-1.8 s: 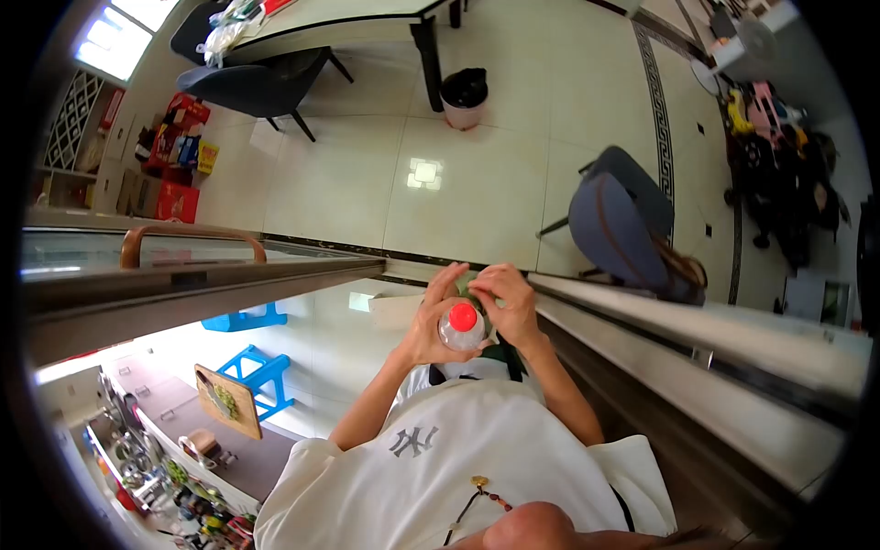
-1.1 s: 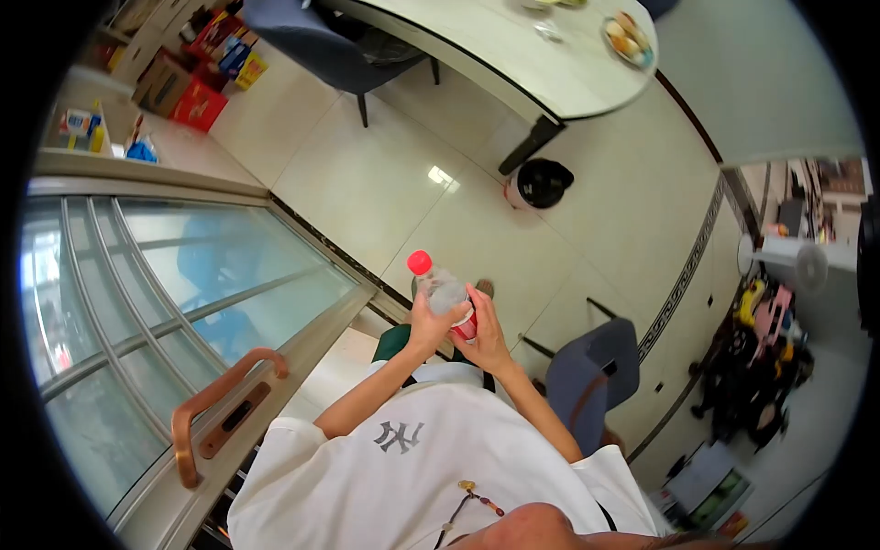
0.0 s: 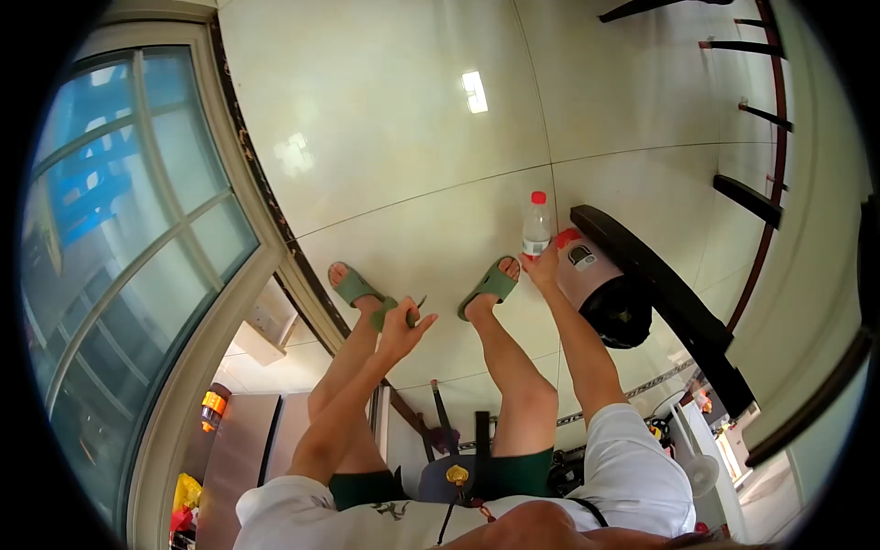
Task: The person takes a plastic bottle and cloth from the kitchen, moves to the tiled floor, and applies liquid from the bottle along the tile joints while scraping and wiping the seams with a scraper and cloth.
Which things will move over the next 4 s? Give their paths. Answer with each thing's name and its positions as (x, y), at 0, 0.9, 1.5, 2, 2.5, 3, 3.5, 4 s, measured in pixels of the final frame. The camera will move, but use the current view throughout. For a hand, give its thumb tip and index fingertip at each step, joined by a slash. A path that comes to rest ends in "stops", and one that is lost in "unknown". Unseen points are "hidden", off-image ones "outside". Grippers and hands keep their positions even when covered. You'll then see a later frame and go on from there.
clear plastic bottle with red cap: (536, 231) (550, 201) (533, 204) (508, 207) (474, 214) (466, 210) (428, 212) (405, 215)
green cloth: (411, 318) (425, 308) (418, 314) (406, 315) (397, 315) (389, 318) (370, 332) (370, 329)
small metal scraper: (419, 305) (458, 302) (450, 307) hidden hidden hidden (426, 323) hidden
left hand: (434, 316)/(411, 318) (470, 310)/(449, 312) (463, 316)/(442, 319) (453, 315)/(433, 318) (443, 316)/(422, 319) (436, 317)/(416, 321) (430, 335)/(415, 332) (423, 347)/(409, 339)
right hand: (520, 255)/(543, 237) (544, 222)/(565, 205) (531, 227)/(549, 209) (506, 231)/(524, 212) (484, 236)/(491, 215) (483, 225)/(481, 203) (445, 218)/(439, 203) (422, 223)/(411, 205)

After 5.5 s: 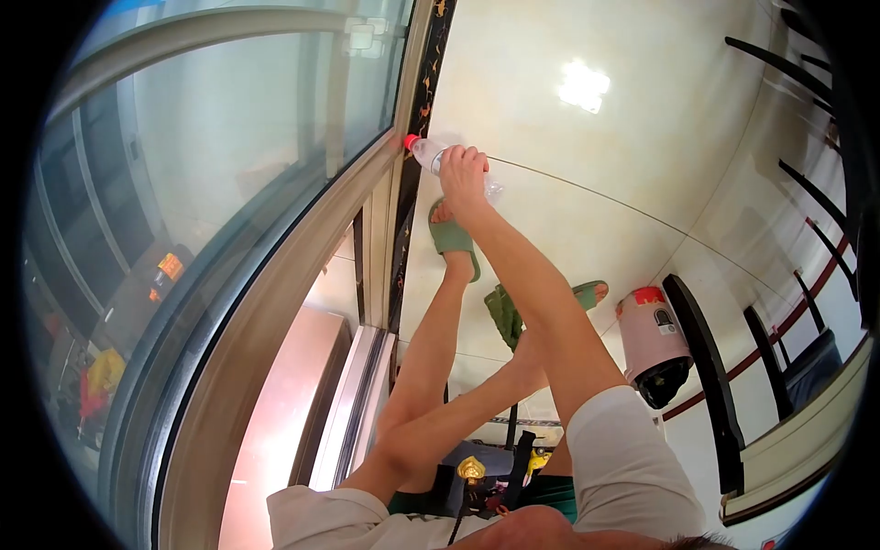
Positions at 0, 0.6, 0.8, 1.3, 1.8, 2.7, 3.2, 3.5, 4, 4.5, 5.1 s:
clear plastic bottle with red cap: (448, 164) (523, 185) (551, 194) (550, 199) (513, 183) (664, 253) (677, 268) (687, 267) (702, 266) (720, 273) (728, 276)
green cloth: (503, 315) (510, 313) (515, 317) (515, 319) (510, 316) (529, 315) (555, 302) (578, 280) (624, 234) (659, 247) (647, 260)
small metal scraper: hidden (575, 345) (576, 349) (576, 350) (577, 350) (580, 348) (595, 335) (610, 321) (641, 273) (666, 268) (647, 273)
left hand: (566, 350)/(567, 341) (569, 359)/(563, 344) (569, 363)/(562, 347) (570, 365)/(563, 349) (569, 361)/(562, 349) (577, 361)/(569, 350) (590, 349)/(585, 338) (604, 333)/(601, 320) (633, 286)/(635, 274) (655, 282)/(660, 276) (635, 291)/(645, 285)
right hand: (458, 171)/(460, 153) (536, 192)/(537, 176) (564, 211)/(566, 191) (560, 210)/(561, 196) (523, 193)/(527, 180) (667, 263)/(674, 254) (672, 271)/(685, 272) (682, 264)/(687, 270) (702, 260)/(699, 264) (720, 264)/(717, 267) (727, 268)/(726, 270)

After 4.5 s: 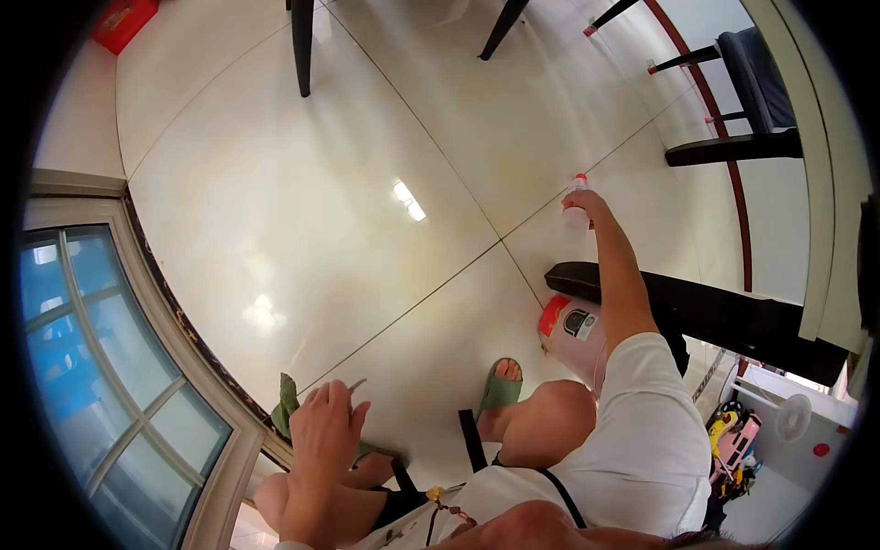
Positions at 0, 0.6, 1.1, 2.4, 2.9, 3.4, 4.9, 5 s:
clear plastic bottle with red cap: (577, 205) (602, 183) (582, 199) (514, 241) (492, 205) (463, 160) (379, 42) (376, 34)
green cloth: (285, 406) (300, 417) (277, 396) (272, 301) (272, 302) (262, 276) (257, 265) (256, 264)
small metal scraper: (355, 386) (357, 404) (334, 385) (309, 272) (309, 273) (294, 236) (292, 225) (292, 226)
left hand: (363, 406)/(343, 406) (368, 425)/(350, 422) (337, 409)/(319, 396) (302, 279)/(299, 259) (303, 281)/(299, 259) (291, 244)/(284, 225) (288, 235)/(281, 211) (288, 235)/(281, 211)
right hand: (563, 202)/(569, 206) (590, 181)/(595, 183) (568, 193)/(574, 197) (522, 259)/(525, 216) (503, 229)/(503, 187) (475, 178)/(473, 144) (376, 47)/(376, 25) (376, 38)/(376, 22)

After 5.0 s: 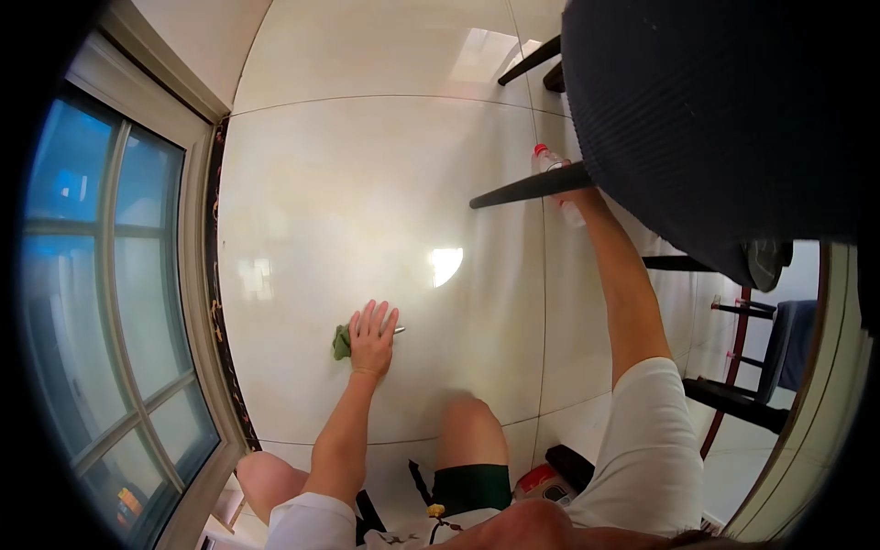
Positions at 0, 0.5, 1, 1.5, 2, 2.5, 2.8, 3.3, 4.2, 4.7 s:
clear plastic bottle with red cap: (558, 181) (550, 139) (549, 163) (565, 324) (559, 401) (555, 453) (549, 449) (546, 468) (529, 526) (528, 522)
green cloth: (342, 341) (341, 341) (342, 342) (343, 345) (346, 349) (344, 347) (344, 346) (344, 345) (347, 362) (348, 363)
left hand: (387, 333)/(395, 311) (387, 332)/(396, 311) (388, 334)/(395, 311) (388, 332)/(396, 311) (389, 332)/(398, 316) (391, 334)/(398, 320) (391, 335)/(398, 319) (391, 335)/(398, 318) (388, 348)/(401, 334) unknown
right hand: (557, 187)/(565, 169) (552, 147)/(558, 132) (550, 176)/(562, 145) (564, 344)/(581, 301) (560, 420)/(576, 385) (558, 470)/(571, 439) (550, 466)/(566, 435) (545, 485)/(560, 461) (522, 540)/(542, 526) (519, 533)/(543, 519)

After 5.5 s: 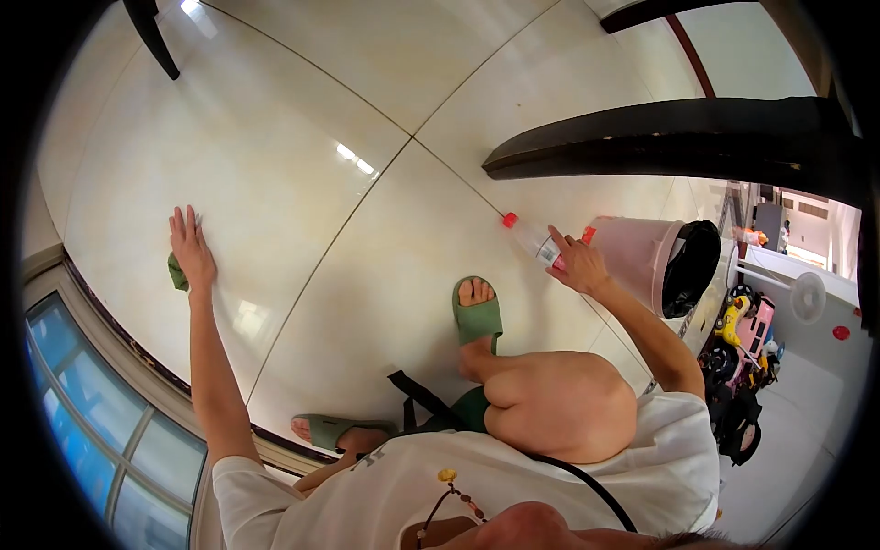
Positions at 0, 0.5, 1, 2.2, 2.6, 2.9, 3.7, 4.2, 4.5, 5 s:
clear plastic bottle with red cap: (539, 245) (501, 209) (467, 177) (479, 189) (500, 205) (526, 234) (572, 284) (591, 306) (604, 317) (616, 328)
green cloth: (177, 271) (176, 273) (177, 271) (170, 271) (171, 273) (171, 274) (386, 254) (397, 258) (566, 297) (647, 274)
small metal scraper: (198, 219) (198, 220) hidden (197, 228) (197, 229) (197, 230) (339, 254) (432, 269) (579, 242) hidden
right hand: (552, 271)/(555, 227) (517, 237)/(519, 191) (481, 205)/(484, 156) (495, 218)/(496, 170) (511, 232)/(513, 183) (536, 260)/(540, 216) (586, 302)/(586, 273) (599, 326)/(602, 296) (611, 337)/(614, 309) (621, 347)/(623, 320)

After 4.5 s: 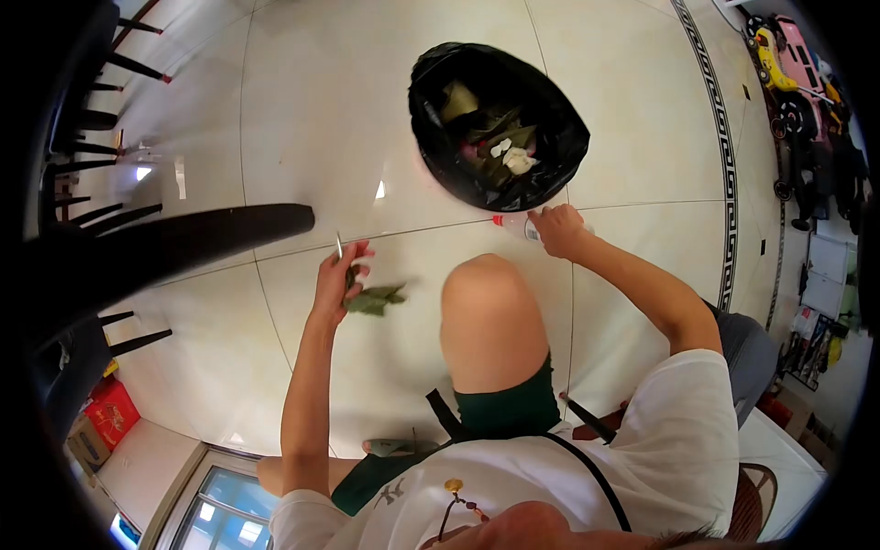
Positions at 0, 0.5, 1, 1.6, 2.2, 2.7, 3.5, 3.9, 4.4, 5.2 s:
clear plastic bottle with red cap: (527, 227) (562, 221) (596, 219) (577, 226) (526, 225) (435, 237) (570, 289) (581, 272) (583, 213) (570, 133)
green cloth: (373, 297) (413, 209) (412, 159) (410, 91) (380, 169) (314, 300) (449, 186) (543, 193) hidden hidden
small metal scraper: (340, 247) hidden hidden hidden (380, 98) (411, 132) (488, 220) (541, 152) (491, 177) (479, 146)
pink trash bin with black liner: (496, 129) (482, 140) (446, 68) (447, 31) (453, 17) stops
left hand: (351, 244)/(366, 245) (430, 157)/(425, 148) (405, 103)/(404, 103) (416, 29)/(405, 40) (403, 101)/(398, 111) (381, 324)/(393, 298) (475, 224)/(490, 203) (547, 170)/(546, 156) (494, 178)/(486, 183) (489, 148)/(483, 169)
right hand: (554, 241)/(535, 207) (588, 236)/(568, 203) (619, 233)/(601, 203) (598, 237)/(585, 209) (549, 238)/(533, 208) (460, 250)/(442, 218) (558, 312)/(587, 286) (573, 294)/(596, 266) (579, 235)/(596, 207) (569, 153)/(585, 130)

